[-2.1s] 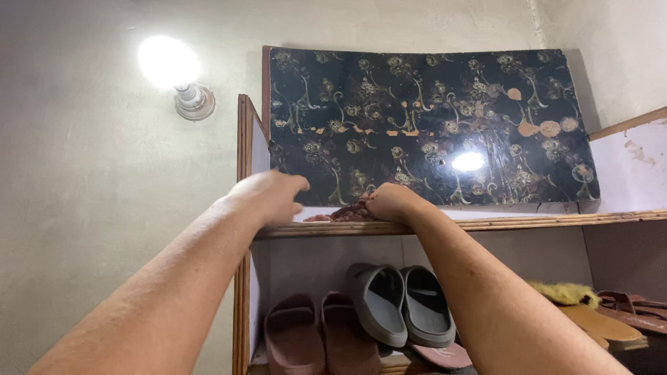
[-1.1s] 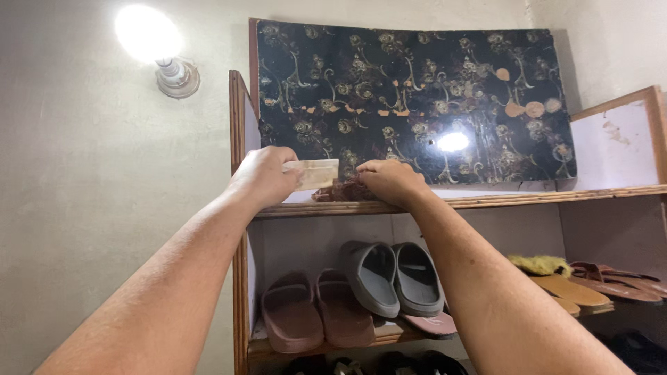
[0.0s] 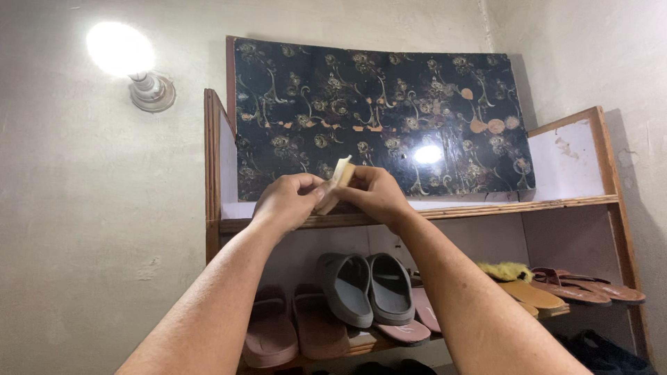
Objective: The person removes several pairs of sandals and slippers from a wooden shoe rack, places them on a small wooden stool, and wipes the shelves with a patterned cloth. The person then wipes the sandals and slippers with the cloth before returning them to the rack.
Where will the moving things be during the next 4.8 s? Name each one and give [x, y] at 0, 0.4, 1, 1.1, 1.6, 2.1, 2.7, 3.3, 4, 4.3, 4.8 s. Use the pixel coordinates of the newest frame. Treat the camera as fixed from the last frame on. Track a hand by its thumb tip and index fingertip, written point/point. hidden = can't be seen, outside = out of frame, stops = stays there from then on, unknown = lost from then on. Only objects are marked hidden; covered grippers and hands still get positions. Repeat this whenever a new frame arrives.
folded beige paper scrap: [336, 185] [351, 173] outside outside outside outside hidden hidden hidden hidden hidden
left hand: [327, 189]/[325, 192] [322, 179]/[312, 173] outside outside outside outside unknown
right hand: [337, 191]/[339, 187] [368, 184]/[365, 179] outside outside outside outside unknown

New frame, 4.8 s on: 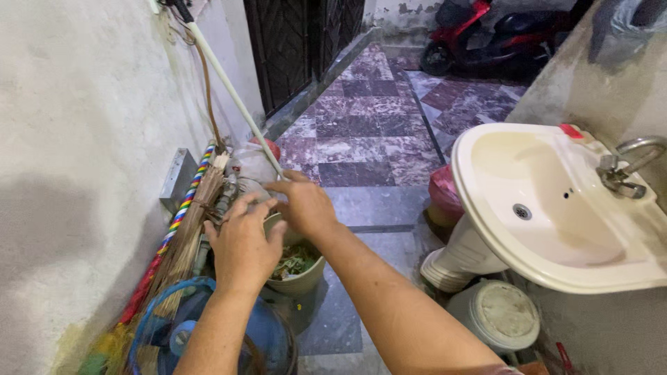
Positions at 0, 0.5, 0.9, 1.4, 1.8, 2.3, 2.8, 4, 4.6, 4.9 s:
folded beige paper scrap: [304, 251] [321, 288] hidden hidden hidden hidden hidden hidden hidden hidden
left hand: [280, 227]/[273, 202] [311, 215]/[294, 169] [517, 245]/[525, 157] unknown
right hand: [276, 205]/[269, 184] [331, 204]/[330, 175] [606, 265]/[637, 206] unknown

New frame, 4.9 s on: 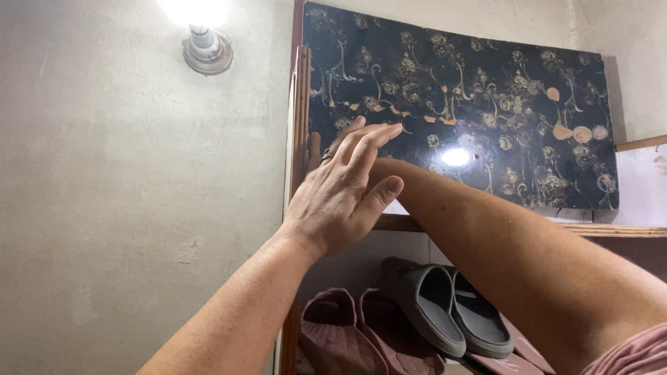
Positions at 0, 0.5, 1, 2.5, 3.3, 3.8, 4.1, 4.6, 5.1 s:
red patterned cloth: [403, 204] [391, 206] [379, 208] [429, 207] [330, 274] [411, 254] [499, 222] [384, 224] [345, 314]
left hand: [401, 181]/[394, 127] [406, 180]/[401, 125] [398, 182]/[392, 130] [411, 181]/[395, 128] [458, 102]/[408, 86] [471, 114]/[414, 116] [441, 139]/[387, 144] [416, 146]/[363, 148] [473, 157]/[393, 156]
right hand: [348, 192]/[354, 199] [295, 190]/[300, 187] [321, 191]/[316, 176] [416, 187]/[407, 205] [334, 215]/[319, 217] [411, 208]/[396, 184] [498, 197]/[489, 192] [370, 235]/[359, 195] [351, 325]/[324, 291]

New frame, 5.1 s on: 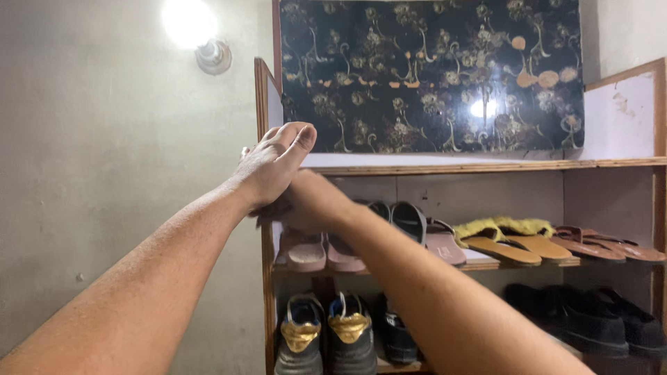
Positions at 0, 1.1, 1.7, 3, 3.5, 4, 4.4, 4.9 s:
red patterned cloth: [273, 211] outside outside outside outside outside outside outside
left hand: [308, 131]/[304, 129] [264, 367]/[271, 370] outside outside outside outside outside outside/[288, 349]
right hand: [283, 220]/[271, 205] outside outside outside outside outside outside outside

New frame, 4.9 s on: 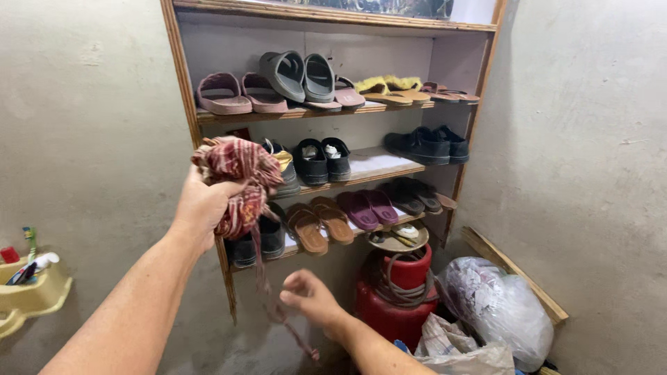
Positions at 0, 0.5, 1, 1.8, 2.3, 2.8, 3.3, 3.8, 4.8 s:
red patterned cloth: [238, 182] [215, 178] [244, 253] [238, 281] [244, 277] [231, 250] [247, 331] [263, 311] [273, 258]
left hand: [245, 181]/[230, 157] [221, 180]/[203, 155] [247, 258]/[254, 234] [237, 246]/[239, 251] [237, 196]/[246, 194] [219, 164]/[213, 152] [205, 265]/[207, 261] [247, 247]/[249, 243] [269, 273]/[277, 273]
right hand: [279, 295]/[284, 282] [270, 281]/[268, 292] [284, 221]/[280, 231] [277, 195]/[280, 198] [257, 244]/[260, 238] [242, 254]/[213, 276] [241, 269]/[227, 289] [262, 250]/[259, 261] [326, 172]/[305, 178]

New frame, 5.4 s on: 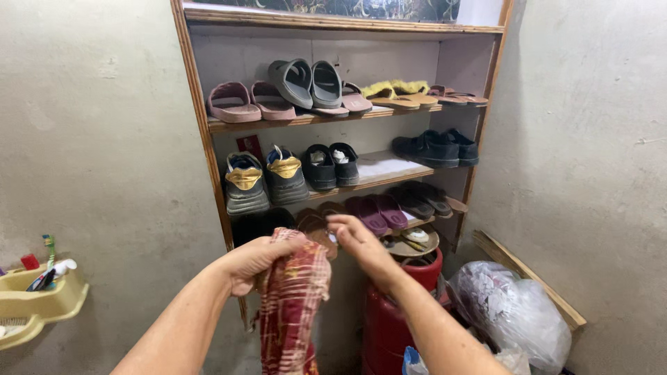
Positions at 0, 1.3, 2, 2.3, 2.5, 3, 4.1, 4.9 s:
red patterned cloth: [294, 297] [453, 4] [436, 29] [435, 1] [446, 1] [445, 19] [400, 28] [297, 5]
left hand: [306, 245]/[313, 256] [384, 43]/[384, 17] [396, 40]/[372, 32] [398, 39]/[376, 26] [401, 35]/[383, 21] [401, 29]/[383, 17] outside outside
right hand: [337, 232]/[331, 223] outside [422, 29]/[418, 27] outside [457, 10]/[450, 5] [453, 14]/[442, 12] [376, 24]/[376, 26] [291, 19]/[290, 24]

